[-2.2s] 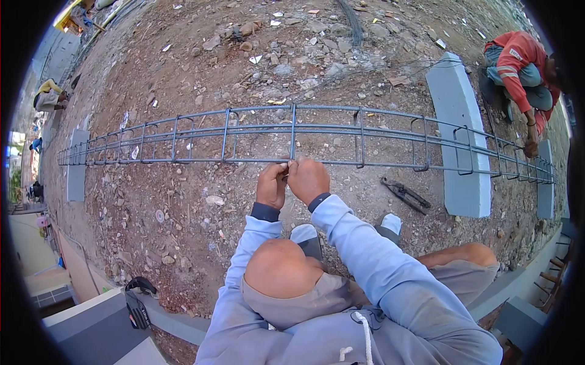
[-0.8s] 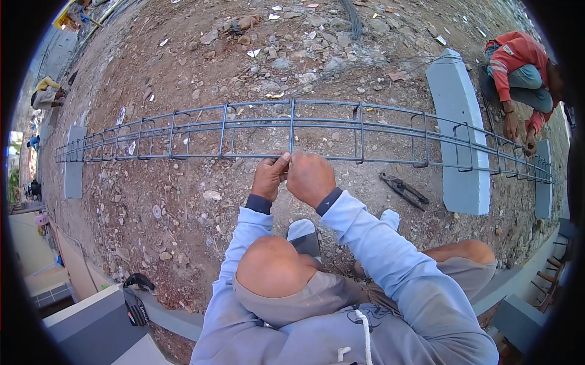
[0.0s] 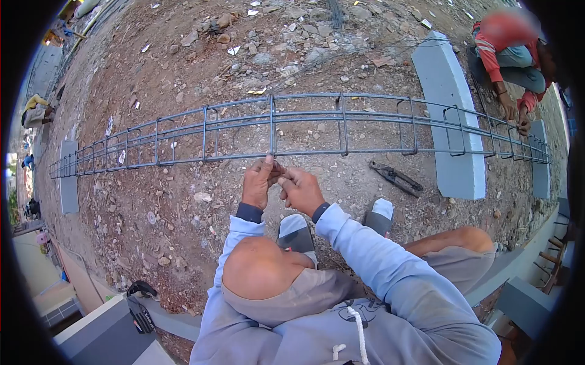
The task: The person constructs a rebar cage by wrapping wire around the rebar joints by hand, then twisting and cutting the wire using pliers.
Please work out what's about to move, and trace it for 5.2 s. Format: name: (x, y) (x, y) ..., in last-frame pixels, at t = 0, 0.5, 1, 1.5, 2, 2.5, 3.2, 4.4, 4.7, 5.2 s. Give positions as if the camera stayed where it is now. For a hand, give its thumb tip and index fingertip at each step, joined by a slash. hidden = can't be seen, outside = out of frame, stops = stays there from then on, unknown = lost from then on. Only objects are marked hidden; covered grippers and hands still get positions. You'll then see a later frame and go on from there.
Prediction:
dark metal pliers: (394, 176) (394, 176) (388, 174) (343, 201) (301, 181) (298, 179) (289, 209) (297, 203) (308, 194) (298, 196)
thin tie wire: (277, 175) (286, 180) (268, 197) (275, 191) (275, 193) (276, 193) (274, 176) (276, 162) (279, 158) hidden
left hand: (267, 159)/(274, 162) (269, 159)/(281, 161) (271, 160)/(273, 170) (269, 168)/(276, 175) (269, 172)/(276, 178) (270, 172)/(276, 179) (272, 172)/(277, 181) (289, 172)/(311, 177) (291, 170)/(312, 175) (294, 171)/(304, 176)
right hand: (279, 180)/(281, 187) (372, 169)/(378, 166) (401, 190)/(404, 174) (352, 220)/(355, 220) (333, 198)/(325, 171) (329, 192)/(316, 164) (299, 205)/(294, 220) (313, 228)/(295, 232) (331, 210)/(318, 222) (310, 216)/(308, 228)

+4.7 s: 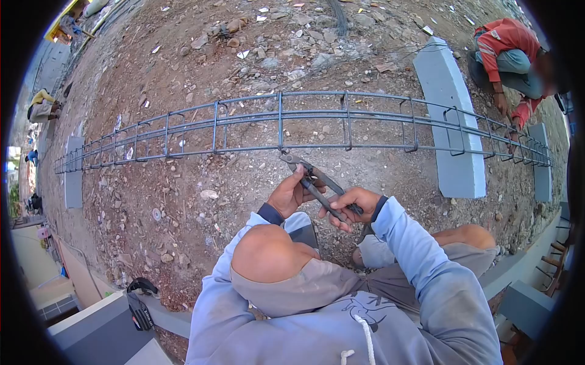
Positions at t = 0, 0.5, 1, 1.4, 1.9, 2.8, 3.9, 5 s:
dark metal pliers: (314, 184) (305, 188) (305, 185) (302, 190) (294, 193) (303, 187) (387, 164) (387, 164)
thin tie wire: (286, 153) hidden hidden hidden hidden hidden (322, 182) (367, 170)
left hand: (298, 164)/(318, 171) (300, 167)/(310, 171) (299, 159)/(306, 172) (291, 164)/(309, 169) (294, 168)/(297, 181) (288, 162)/(303, 169) (317, 165)/(324, 180) (354, 140)/(351, 136)
right hand: (335, 203)/(323, 215) (315, 209)/(313, 223) (314, 213)/(322, 199) (309, 218)/(299, 218) (294, 218)/(289, 224) (304, 211)/(306, 219) (326, 192)/(329, 185) (368, 175)/(362, 171)

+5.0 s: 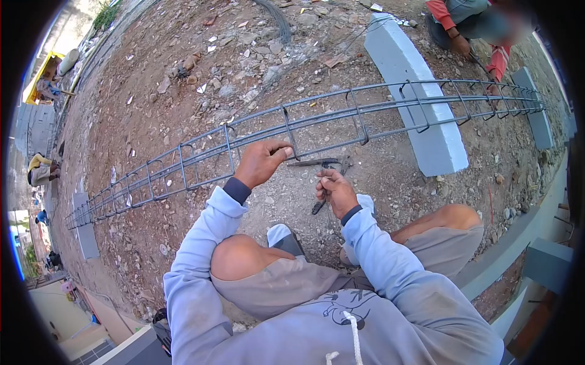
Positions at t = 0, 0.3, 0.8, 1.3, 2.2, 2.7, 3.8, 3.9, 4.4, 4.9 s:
thin tie wire: (323, 174) (313, 169) (309, 156) (299, 155) (297, 156) (296, 152) (297, 161) stops
left hand: (289, 153)/(290, 149) (306, 148)/(301, 146) (309, 144)/(302, 145) (300, 142)/(295, 151) (294, 146)/(289, 153) (292, 142)/(287, 145) (292, 166)/(293, 163) (291, 168)/(293, 165) (289, 165)/(296, 163) (295, 160)/(301, 160)
right hand: (324, 178)/(318, 176) (317, 175)/(313, 172) (312, 169)/(310, 162) (305, 163)/(310, 160) (298, 164)/(304, 163) (300, 161)/(304, 161) (298, 162)/(305, 165) (298, 162)/(305, 166) (298, 162)/(306, 166) (298, 157)/(303, 166)

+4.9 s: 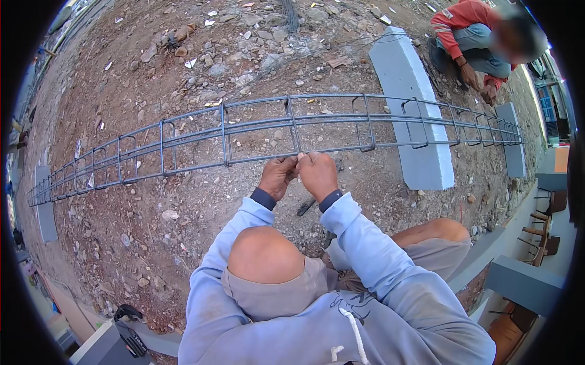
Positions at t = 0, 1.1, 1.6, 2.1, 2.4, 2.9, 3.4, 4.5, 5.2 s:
dark metal pliers: (339, 167) (339, 167) (339, 167) (339, 167) (339, 167) (339, 167) (325, 175) (446, 192) (325, 188)
thin tie wire: (297, 161) (300, 154) (305, 164) (304, 162) (312, 165) (305, 188) (309, 200) (356, 246) (323, 243)
left hand: (293, 157)/(298, 158) (288, 146)/(296, 149) (295, 157)/(297, 156) (297, 156)/(298, 152) (297, 158)/(299, 157) (299, 162)/(309, 164) (305, 162)/(306, 172) (281, 123)/(263, 137) (293, 175)/(294, 166)
right hand: (302, 155)/(303, 165) (300, 156)/(305, 165) (304, 172)/(306, 177) (306, 169)/(311, 167) (316, 164)/(319, 168) (309, 185)/(299, 198) (317, 194)/(323, 199) (444, 199)/(430, 174) (331, 209)/(328, 177)

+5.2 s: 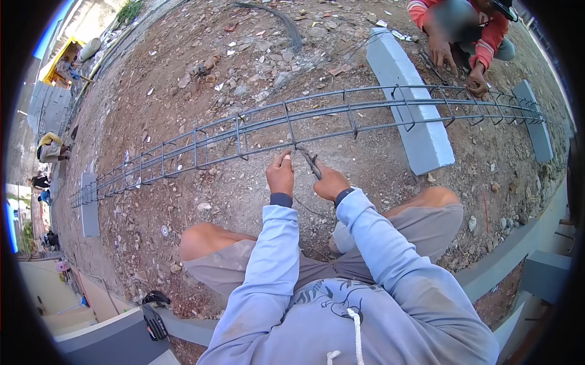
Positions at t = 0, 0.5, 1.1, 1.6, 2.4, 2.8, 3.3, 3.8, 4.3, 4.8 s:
dark metal pliers: (313, 165) (309, 169) (307, 173) (308, 171) (312, 182) (321, 175) (321, 180) (325, 176) (319, 178) (328, 172)
thin tie wire: (298, 199) (298, 195) (300, 185) (301, 183) hidden hidden hidden hidden hidden hidden
left hand: (288, 158)/(290, 152) (289, 157)/(290, 153) (290, 157)/(291, 152) (290, 157)/(291, 152) (304, 151)/(313, 151) (311, 151)/(312, 151) (309, 151)/(318, 155) (309, 147)/(315, 156) (304, 151)/(317, 156) (313, 145)/(320, 154)
right hand: (320, 184)/(320, 160) (315, 189)/(315, 161) (304, 189)/(314, 169) (305, 187)/(315, 166) (316, 161)/(307, 189) (323, 197)/(337, 181) (319, 193)/(319, 204) (331, 198)/(341, 185) (317, 199)/(323, 206) (333, 196)/(349, 175)

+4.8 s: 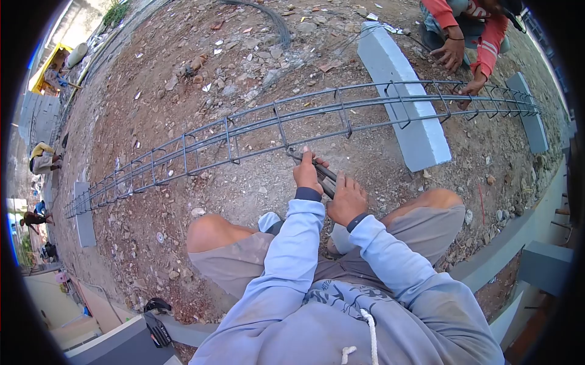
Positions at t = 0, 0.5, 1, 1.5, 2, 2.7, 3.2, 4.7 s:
dark metal pliers: (323, 175) (323, 179) (318, 181) (323, 170) (322, 169) (317, 164) (312, 138) (308, 170)
thin tie wire: hidden hidden hidden hidden (323, 191) (317, 187) (319, 186) (310, 197)
left hand: (306, 148)/(314, 155) (306, 146)/(313, 163) (298, 152)/(310, 155) (299, 147)/(308, 151) (300, 154)/(303, 152) (300, 151)/(302, 151) (298, 154)/(301, 154) (289, 155)/(293, 160)
right hand: (329, 199)/(344, 176) (322, 190)/(334, 186) (316, 197)/(320, 209) (339, 192)/(340, 178) (333, 189)/(334, 182) (317, 172)/(324, 167) (312, 146)/(311, 147) (309, 181)/(311, 165)

